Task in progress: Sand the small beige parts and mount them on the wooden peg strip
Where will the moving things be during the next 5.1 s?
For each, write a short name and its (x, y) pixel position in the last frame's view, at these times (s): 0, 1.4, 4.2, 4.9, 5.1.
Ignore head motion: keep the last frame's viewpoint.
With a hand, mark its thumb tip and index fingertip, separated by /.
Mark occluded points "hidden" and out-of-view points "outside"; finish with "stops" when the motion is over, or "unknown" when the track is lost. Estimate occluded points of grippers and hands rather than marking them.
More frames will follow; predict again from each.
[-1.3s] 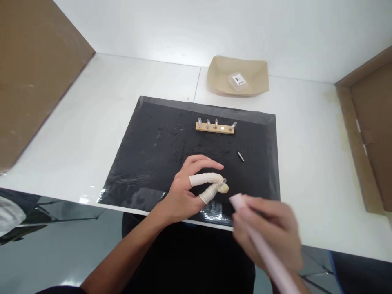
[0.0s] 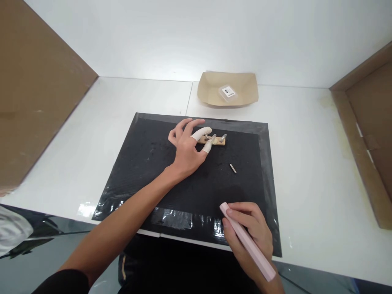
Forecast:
pink pen-shaped sander: (247, 242) (251, 244) (242, 214) (313, 227) (342, 225)
left hand: (207, 140)/(210, 133) (110, 189)/(181, 169) outside/(226, 220) outside/(268, 208) outside/(282, 199)
right hand: (229, 218)/(226, 212) (230, 222)/(229, 216) (227, 201)/(229, 186) (297, 205)/(298, 190) (319, 204)/(319, 189)

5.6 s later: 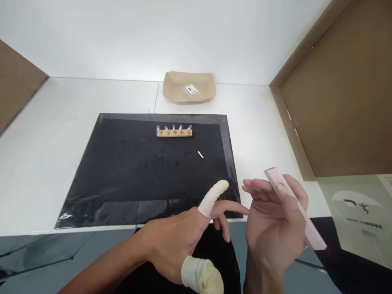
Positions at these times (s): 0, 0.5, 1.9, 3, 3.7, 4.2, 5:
pink pen-shaped sander: (295, 209) (247, 238) (253, 197) (243, 197) (240, 197) (237, 196) (232, 198)
small peg with clear nail tip: (189, 129) (189, 129) (189, 131) (191, 168) (185, 171) stops
left hand: outside/(230, 184) outside/(234, 224) (183, 134)/(187, 132) (187, 167)/(186, 168) (179, 173)/(185, 165) (181, 172)/(189, 172) (183, 172)/(188, 169)
right hand: (287, 195)/(282, 178) (232, 222)/(234, 199) (243, 187)/(244, 177) (233, 188)/(233, 178) (228, 189)/(230, 177) (225, 189)/(227, 177) (217, 188)/(220, 180)

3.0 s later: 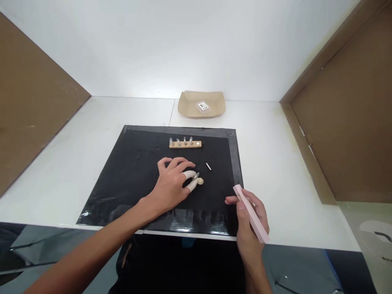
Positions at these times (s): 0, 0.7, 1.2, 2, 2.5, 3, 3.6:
pink pen-shaped sander: (251, 214) (247, 213) (244, 212) (239, 213) (241, 212) (237, 183) (222, 150)
left hand: (195, 178)/(194, 178) (187, 182)/(193, 175) (189, 181)/(197, 182) (191, 182)/(196, 180) (191, 181)/(193, 183) (191, 181)/(196, 182) (202, 175)/(204, 176)
right hand: (240, 203)/(241, 192) (234, 203)/(237, 191) (232, 203)/(234, 191) (223, 202)/(227, 193) (224, 200)/(228, 192) (221, 179)/(222, 172) (211, 148)/(210, 145)

